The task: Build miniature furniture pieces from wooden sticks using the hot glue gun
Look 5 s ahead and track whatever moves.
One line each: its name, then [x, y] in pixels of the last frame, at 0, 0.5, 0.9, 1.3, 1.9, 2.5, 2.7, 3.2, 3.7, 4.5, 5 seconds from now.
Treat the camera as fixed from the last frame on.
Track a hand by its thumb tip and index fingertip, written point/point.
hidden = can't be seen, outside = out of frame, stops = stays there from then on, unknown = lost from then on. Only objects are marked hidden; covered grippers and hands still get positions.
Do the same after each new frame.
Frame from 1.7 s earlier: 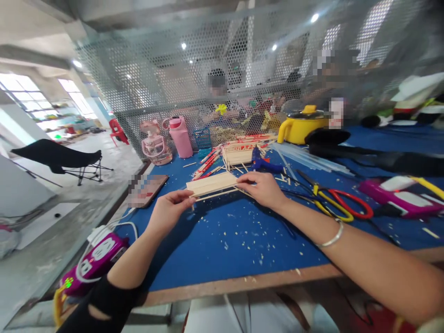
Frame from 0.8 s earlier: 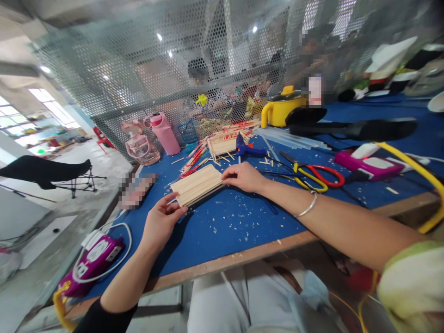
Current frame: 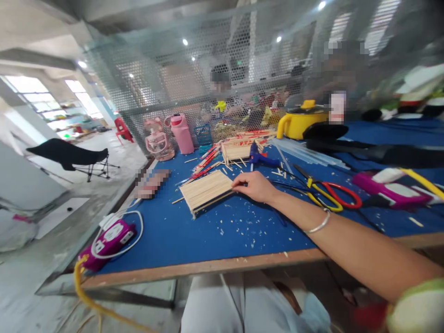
single wooden stick: hidden hidden hidden hidden hidden hidden hidden hidden hidden [240, 183] [246, 242]
right hand: [234, 189]/[232, 190] [234, 189]/[231, 190] [235, 191]/[232, 191] [233, 192]/[231, 192] [234, 192]/[232, 191] [234, 192]/[232, 192] [237, 192]/[232, 192] [235, 195]/[232, 197] [231, 189]/[230, 191] [261, 183]/[249, 183] [285, 228]/[271, 217]

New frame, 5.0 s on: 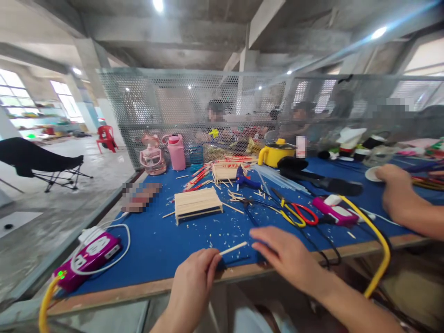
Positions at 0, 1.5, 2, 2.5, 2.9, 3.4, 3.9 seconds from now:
single wooden stick: [232, 249] [225, 255] [227, 258] [217, 261] [223, 261] [214, 241] [205, 200]
scissors with yellow and red handles: [291, 210] [268, 280] [278, 263] [286, 238] [291, 225] [295, 212] [295, 212]
left hand: [221, 258]/[226, 259] [219, 266]/[227, 271] [224, 269]/[232, 278] [226, 278]/[227, 268] [226, 283]/[230, 271] [194, 247]/[191, 227] [184, 197]/[183, 197]
right hand: [263, 235]/[253, 225] [265, 317]/[242, 256] [265, 271]/[260, 252] unknown

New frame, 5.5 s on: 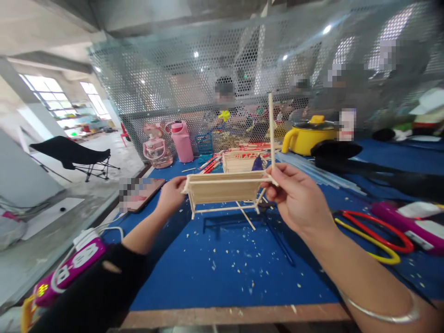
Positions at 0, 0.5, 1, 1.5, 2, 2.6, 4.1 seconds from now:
wooden stick furniture piece: [225, 190] [215, 197] [211, 200] [213, 202] [209, 205] [210, 203] [208, 194]
single wooden stick: [271, 134] [237, 156] [207, 199] [209, 201] [207, 203] [208, 201] [204, 196]
left hand: [194, 181]/[193, 181] [181, 196]/[182, 193] [182, 208]/[181, 196] [185, 203]/[186, 199] [179, 207]/[182, 202] [179, 204]/[180, 199] [178, 202]/[175, 188]
right hand: [269, 168]/[268, 173] [244, 182]/[244, 186] [235, 198]/[229, 196] [235, 200]/[229, 199] [231, 201]/[239, 191] [231, 201]/[230, 193] [235, 195]/[234, 193]

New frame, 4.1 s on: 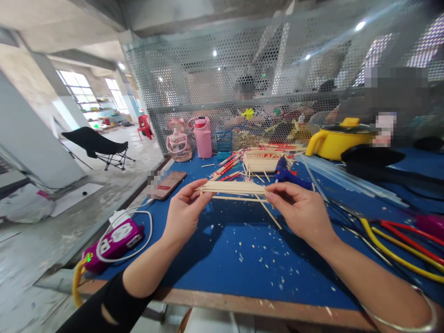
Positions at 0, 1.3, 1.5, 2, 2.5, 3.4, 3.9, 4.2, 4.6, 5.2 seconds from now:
single wooden stick: [234, 191] [234, 196] [239, 197] [240, 200] [241, 203] [234, 193] stops
blue hot glue gun: [286, 174] [286, 174] [286, 174] [286, 174] [286, 174] [292, 163] [307, 175] [301, 175] [295, 174] [294, 174]
left hand: [212, 192]/[207, 180] [207, 189]/[200, 182] [223, 194]/[222, 187] [245, 238]/[239, 245] [227, 214]/[231, 190] [212, 188]/[201, 169] [221, 198]/[218, 180] [225, 201]/[224, 186] stops
right hand: [267, 193]/[265, 190] [262, 194]/[259, 192] [262, 194]/[258, 192] [261, 194]/[258, 193] [262, 198]/[259, 198] [288, 170]/[293, 164] [307, 190]/[301, 188] [303, 185]/[298, 191] [296, 184]/[295, 192] [293, 184]/[293, 188]

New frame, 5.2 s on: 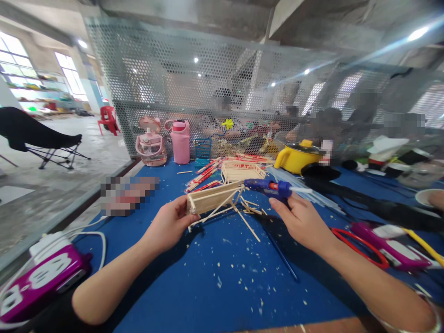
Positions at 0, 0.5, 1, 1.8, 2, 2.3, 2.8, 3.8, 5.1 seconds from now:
wooden stick furniture piece: [214, 200] [213, 200] [209, 201] [209, 202] [209, 202] [214, 199] [211, 200] [211, 200] [222, 250]
single wooden stick: [220, 206] [220, 206] [220, 206] [220, 206] [220, 206] [220, 206] [220, 206] [211, 216] [226, 234]
blue hot glue gun: [271, 188] [273, 186] [231, 199] [227, 197] [229, 197] [259, 182] [267, 195] stops
left hand: [203, 217]/[204, 199] [201, 217]/[204, 199] [200, 218]/[205, 199] [200, 218]/[205, 201] [200, 218]/[205, 200] [200, 218]/[203, 198] [200, 215]/[202, 197] [200, 215]/[201, 197] [195, 268]/[207, 240]
right hand: [270, 198]/[269, 200] [274, 200]/[272, 211] [234, 211]/[228, 214] [229, 210]/[230, 222] [232, 208]/[233, 220] [255, 194]/[254, 177] [280, 204]/[267, 185] [221, 210]/[221, 213] [270, 248]/[252, 235]

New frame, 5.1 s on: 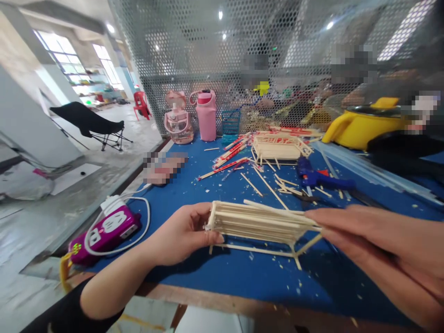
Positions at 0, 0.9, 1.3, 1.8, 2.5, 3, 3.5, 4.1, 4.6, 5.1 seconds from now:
wooden stick furniture piece: [258, 228] [253, 228] [250, 228] [250, 227] [262, 219] [293, 193] [268, 194] [259, 200] stops
single wooden stick: [277, 210] [256, 213] [249, 213] [247, 212] [257, 194] hidden hidden hidden hidden hidden
left hand: [229, 240]/[240, 216] [218, 240]/[219, 214] [219, 242]/[220, 215] [217, 241]/[219, 216] [226, 230]/[226, 208] [249, 258]/[239, 231] [246, 180]/[243, 176] [239, 166]/[235, 159] [231, 169]/[210, 142] [231, 171]/[206, 143]
right hand: [326, 234]/[300, 216] [308, 231]/[295, 221] [298, 226]/[285, 223] [290, 217]/[280, 217] [322, 238]/[330, 194] [303, 195]/[287, 173] [275, 181]/[266, 172] [265, 192]/[261, 176] [259, 194]/[258, 183] [260, 196]/[258, 180]

